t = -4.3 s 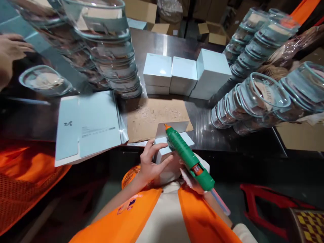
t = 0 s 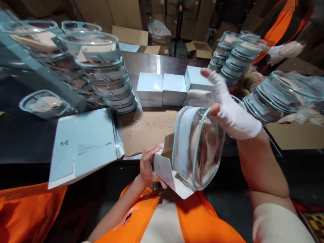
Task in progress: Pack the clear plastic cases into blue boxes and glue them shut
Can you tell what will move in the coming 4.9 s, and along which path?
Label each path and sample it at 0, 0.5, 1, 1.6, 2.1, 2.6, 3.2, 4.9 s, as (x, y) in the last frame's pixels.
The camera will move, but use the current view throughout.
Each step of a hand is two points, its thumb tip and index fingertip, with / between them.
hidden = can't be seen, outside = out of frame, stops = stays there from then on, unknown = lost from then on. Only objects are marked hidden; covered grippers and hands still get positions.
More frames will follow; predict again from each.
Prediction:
green hot glue gun: (187, 135) (187, 135) (187, 135) (193, 139) (198, 136) (184, 162) hidden (187, 134)
light blue box: (170, 169) (165, 158) (161, 148) (160, 148) (155, 155) (165, 155) (163, 158) (162, 152)
clear plastic cases with blue rims: (198, 147) (177, 137) (164, 148) hidden hidden hidden hidden hidden
right hand: (215, 111)/(195, 86) (187, 156)/(169, 106) (184, 167)/(176, 142) (199, 139)/(198, 144) (195, 144)/(198, 148) (175, 173)/(180, 172) unknown

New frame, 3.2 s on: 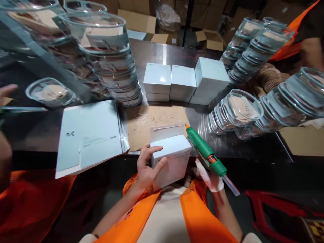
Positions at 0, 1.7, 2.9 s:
light blue box: (171, 158) (170, 152) (186, 71)
light blue box: (90, 136) (90, 136) (75, 137)

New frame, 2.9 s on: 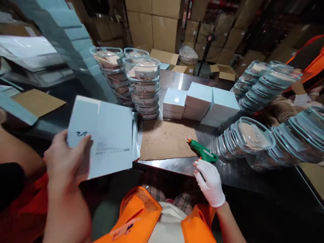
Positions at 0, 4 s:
light blue box: (100, 138) (171, 178)
left hand: (90, 133)/(79, 131) (164, 174)/(162, 167)
right hand: (197, 169)/(193, 163) (205, 154)/(204, 164)

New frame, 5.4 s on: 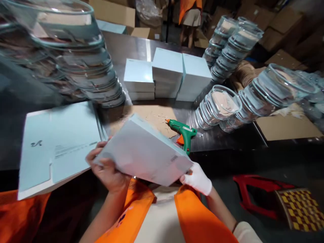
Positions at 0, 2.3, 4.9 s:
green hot glue gun: (184, 131) (184, 131) (197, 140)
light blue box: (144, 153) (156, 143) (156, 162)
clear plastic cases with blue rims: (224, 102) (153, 146) hidden
left hand: (101, 161)/(102, 154) (147, 168)/(132, 152) (147, 159)/(143, 153)
right hand: (183, 176)/(180, 170) (184, 150)/(186, 134) (188, 152)/(187, 151)

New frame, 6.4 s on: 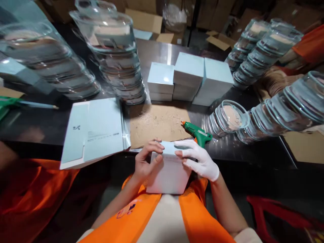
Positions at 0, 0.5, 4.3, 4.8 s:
light blue box: (169, 169) (168, 159) (156, 70) hidden
left hand: (162, 156)/(162, 153) (151, 145)/(151, 145) (172, 186)/(174, 184) (155, 185)/(156, 181)
right hand: (183, 161)/(175, 156) (181, 155)/(186, 138) unknown

